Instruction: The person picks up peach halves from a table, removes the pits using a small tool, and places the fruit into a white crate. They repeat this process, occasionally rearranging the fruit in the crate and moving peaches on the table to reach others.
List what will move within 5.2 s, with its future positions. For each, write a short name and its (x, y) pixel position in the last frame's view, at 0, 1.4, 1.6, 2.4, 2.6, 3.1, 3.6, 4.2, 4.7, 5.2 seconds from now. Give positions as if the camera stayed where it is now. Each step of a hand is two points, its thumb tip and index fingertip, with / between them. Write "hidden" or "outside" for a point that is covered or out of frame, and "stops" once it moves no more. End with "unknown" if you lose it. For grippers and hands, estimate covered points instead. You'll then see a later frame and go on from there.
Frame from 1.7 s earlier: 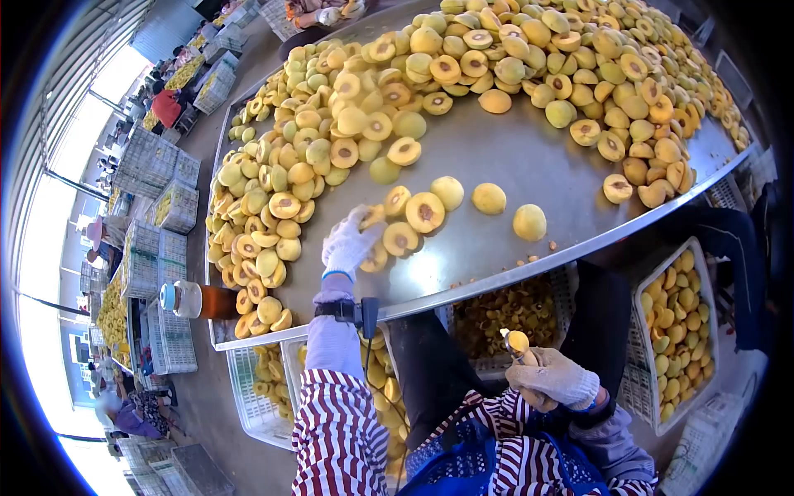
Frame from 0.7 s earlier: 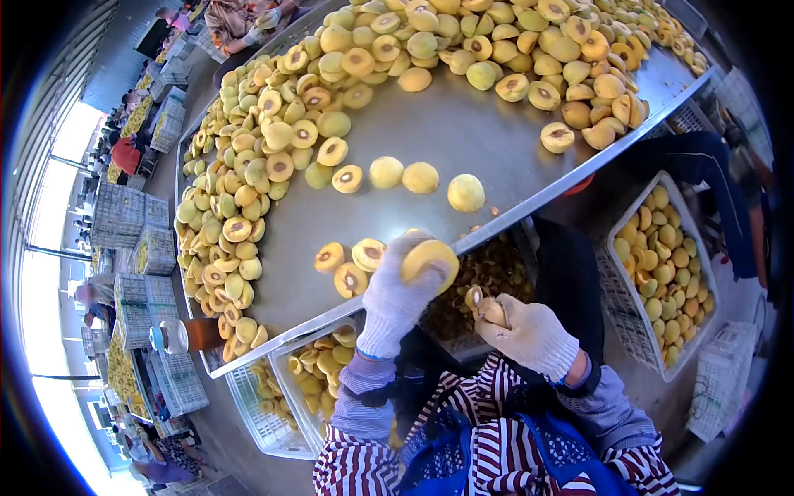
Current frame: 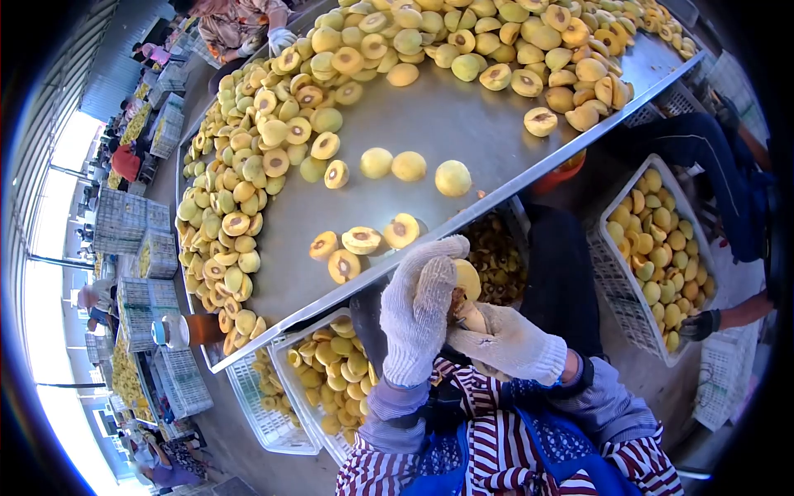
wooden-handled metal pitting tool: (469, 316) (463, 318) (458, 303) (454, 302) (455, 305) (463, 317) (468, 335) (445, 332) (443, 294) (459, 302)
yellow peach half: (361, 239) (364, 234) (365, 241) (428, 283) (425, 285) (452, 285) (474, 313) hidden hidden hidden
orange-yellow peach half: (324, 244) (322, 234) (328, 235) (372, 246) (372, 246) (372, 246) (372, 246) (375, 243) (410, 267) (442, 275)
left hand: (442, 264)/(451, 250) (371, 240)/(351, 226) (383, 243)/(363, 224) (379, 279)/(423, 240) (377, 278)/(416, 239) (433, 272)/(437, 245) (428, 289)/(480, 274) (375, 253)/(348, 238) (379, 244)/(403, 232) (421, 274)/(425, 246)
right hand: (448, 335)/(458, 338) (449, 345)/(449, 335) (444, 329)/(444, 320) (437, 325)/(437, 313) (436, 326)/(438, 316) (445, 346)/(457, 363) (463, 360)/(466, 379) (440, 363)/(449, 365) (432, 320)/(430, 312) (440, 328)/(445, 334)

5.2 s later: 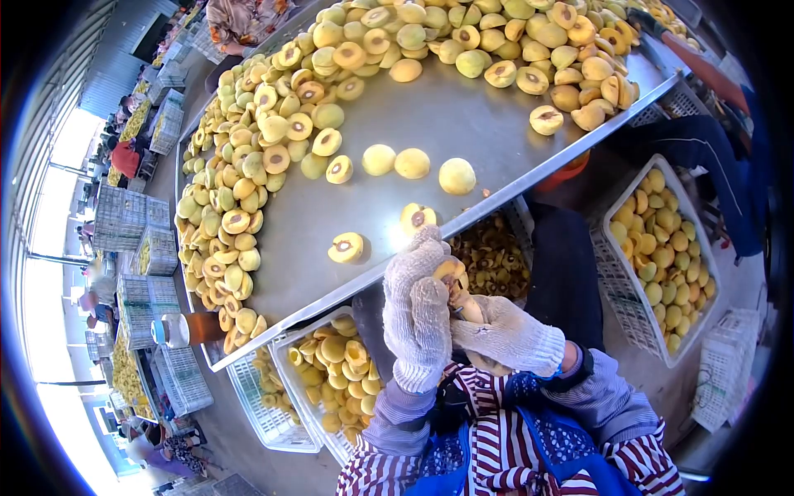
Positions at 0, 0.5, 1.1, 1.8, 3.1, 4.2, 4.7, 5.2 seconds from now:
wooden-handled metal pitting tool: (465, 305) (484, 302) (489, 317) (492, 327) (473, 356) (467, 352) (487, 315) (483, 308)
orange-yellow peach half: (449, 278) (467, 283) (488, 289) (500, 302) (474, 330) (462, 328) hidden hidden
left hand: (428, 278)/(431, 248) (471, 264)/(464, 238) (477, 281)/(490, 252) (496, 287)/(507, 264) (451, 337)/(474, 292) (401, 295)/(463, 281) (351, 320)/(345, 312) (424, 212)/(406, 201)
right hand: (446, 332)/(451, 337) (463, 326)/(475, 346) (481, 335)/(489, 365) (486, 335)/(504, 366) (474, 365)/(485, 396) (465, 380)/(467, 404) (478, 339)/(480, 339) (473, 327)/(480, 315)

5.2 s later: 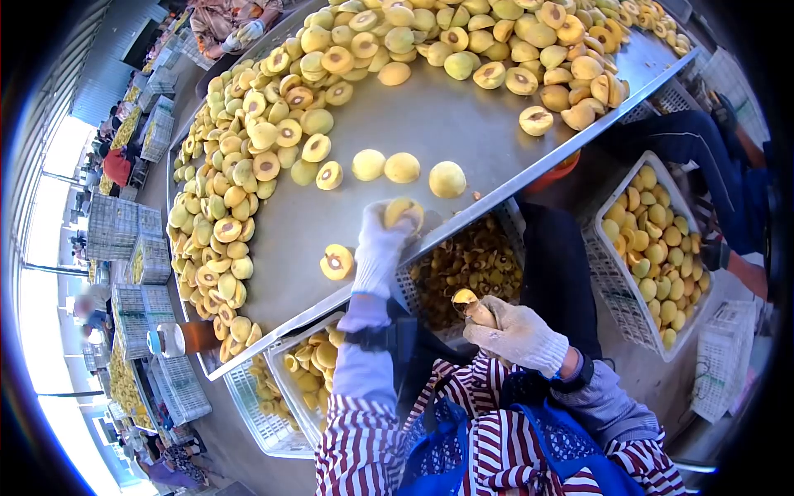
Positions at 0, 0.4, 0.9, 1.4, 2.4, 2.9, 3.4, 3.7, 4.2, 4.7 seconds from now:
wooden-handled metal pitting tool: (476, 311) (483, 301) (478, 308) (464, 327) (484, 340) (495, 348) (493, 355) (489, 373) (472, 325) (457, 309)
yellow peach half: (402, 216) (400, 288) (447, 318) (433, 314) (470, 315) (487, 319) (504, 323) (473, 330) hidden hidden
yellow peach half: (336, 262) (336, 262) (336, 262) (336, 262) (336, 262) (336, 262) (336, 262) (336, 262) (336, 262) (408, 267)
left hand: (415, 217)/(397, 206) (413, 280)/(406, 263) (453, 309)/(444, 291) (398, 309)/(426, 269) (457, 316)/(460, 281) (505, 320)/(506, 289) (501, 330)/(505, 289) (424, 293)/(481, 283) (332, 279)/(307, 271) (398, 261)/(401, 233)
right hand: (467, 331)/(474, 319) (468, 322)/(476, 300) (459, 331)/(464, 303) (448, 353)/(458, 330) (463, 369)/(468, 378) (484, 365)/(500, 390) (493, 371)/(492, 394) (497, 393)/(490, 408) (465, 353)/(475, 364) (440, 337)/(437, 327)

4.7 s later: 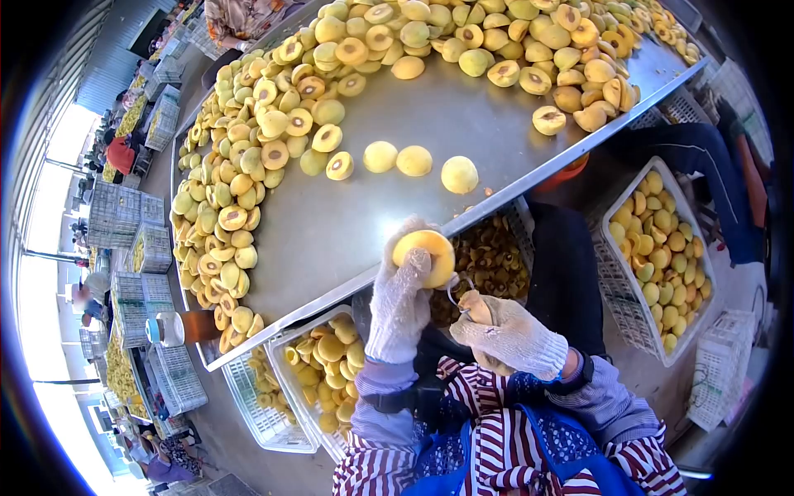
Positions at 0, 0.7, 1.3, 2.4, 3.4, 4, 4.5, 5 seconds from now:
wooden-handled metal pitting tool: (471, 303) (487, 321) (491, 334) (513, 324) (555, 215) (554, 213) (544, 210) (541, 212)
yellow peach half: (423, 258) (480, 288) (491, 301) (392, 308) hidden hidden hidden hidden
yellow peach half: (339, 165) (339, 165) (339, 165) (339, 165) (339, 165) (378, 180) (439, 198) (439, 198)
yellow peach half: (326, 138) (326, 138) (326, 138) (326, 138) (326, 138) (342, 202) (411, 224) (411, 224)
greenish-yellow peach half: (313, 161) (313, 161) (313, 161) (313, 161) (313, 161) (348, 243) (349, 251) (349, 251)
orange-yellow peach half: hidden hidden hidden hidden hidden (292, 178) (324, 197) (324, 197)
yellow peach half: hidden hidden hidden hidden hidden (344, 132) (327, 145) (327, 145)
left hand: (414, 251)/(416, 224) (463, 276)/(468, 251) (496, 289)/(503, 267) (344, 297)/(380, 274) (297, 106)/(275, 99) (320, 171)/(312, 166) (251, 207)/(240, 207) (311, 155)/(301, 146)
right hand: (454, 330)/(450, 321) (466, 349)/(473, 361) (480, 365)/(502, 378) (508, 358)/(525, 365) (558, 237)/(561, 246) (555, 228)/(552, 235) (547, 222)/(547, 234) (550, 230)/(549, 246)

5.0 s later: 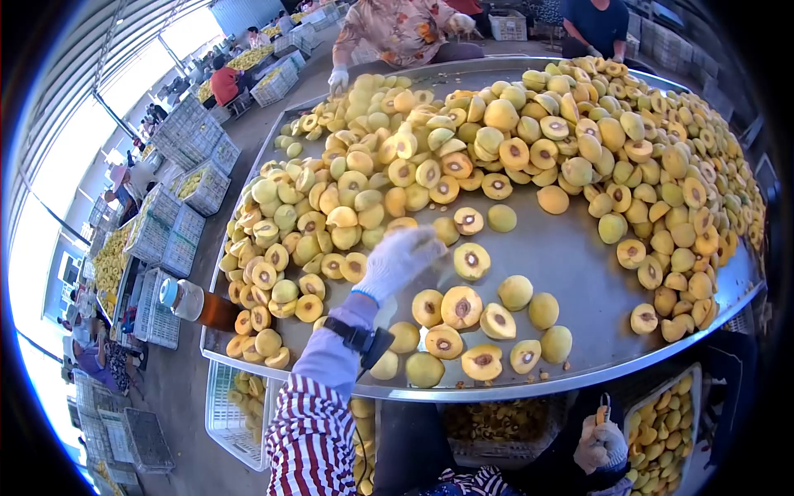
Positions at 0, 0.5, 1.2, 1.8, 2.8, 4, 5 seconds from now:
wooden-handled metal pitting tool: (602, 412) (604, 413) (611, 414) (605, 425) hidden outside outside
greenish-yellow peach half: (501, 218) (501, 218) (516, 247) (519, 297) (490, 484) (466, 479) outside
pale yellow peach half: (515, 293) (541, 307) (546, 313) hidden hidden hidden hidden
yellow peach half: (470, 260) (496, 296) hidden hidden hidden hidden hidden
left hand: (438, 253)/(428, 231) (502, 273)/(494, 256) (528, 272)/(527, 237) (537, 329)/(531, 291) outside/(498, 490) outside/(476, 467) outside/(489, 485)
right hand: (600, 428)/(591, 441) (602, 431)/(591, 442) (604, 426)/(599, 433) (597, 433)/(589, 444) (527, 478)/(518, 473) outside/(467, 490) outside

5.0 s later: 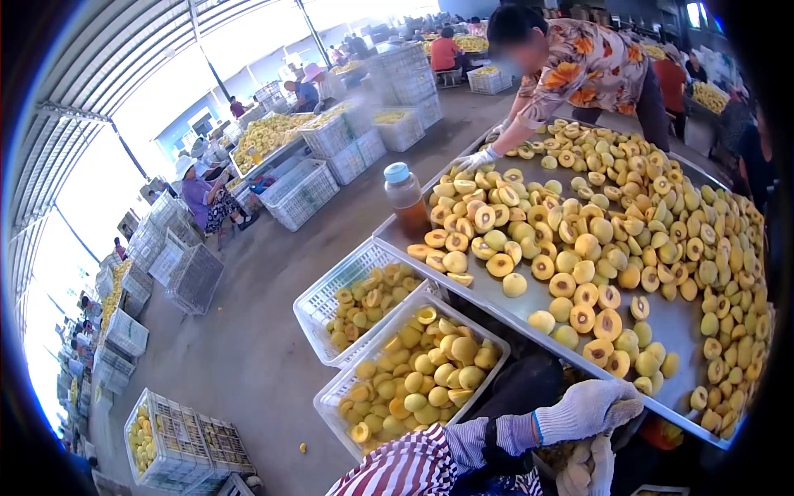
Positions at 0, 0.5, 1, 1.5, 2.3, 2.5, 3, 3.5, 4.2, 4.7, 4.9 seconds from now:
wooden-handled metal pitting tool: (599, 442) (600, 449) (601, 445) (603, 433) (596, 427) (593, 432) (625, 433) (587, 441) (596, 461) (574, 468) (595, 455)
orange-yellow peach half: hidden hidden (602, 322) (595, 309) (609, 406) (616, 412) (601, 425) (613, 415) (630, 445) (601, 424) hidden
left hand: (634, 407)/(631, 399) (634, 419)/(642, 413) (549, 351)/(551, 341) (592, 327)/(594, 312) (606, 376)/(614, 379) (612, 389)/(618, 385) (608, 426)/(612, 403) (610, 393)/(614, 388) (625, 442)/(629, 434) (606, 385)/(608, 402) (543, 359)/(545, 346)
right hand: (597, 446)/(576, 445) (606, 454)/(594, 460) (588, 458)/(579, 470) (591, 440)/(581, 454) (584, 432)/(579, 428) (582, 435)/(579, 432) (610, 437)/(606, 431) (576, 443)/(571, 442) (593, 466)/(569, 489) (571, 473)/(551, 483) (582, 471)/(572, 480)

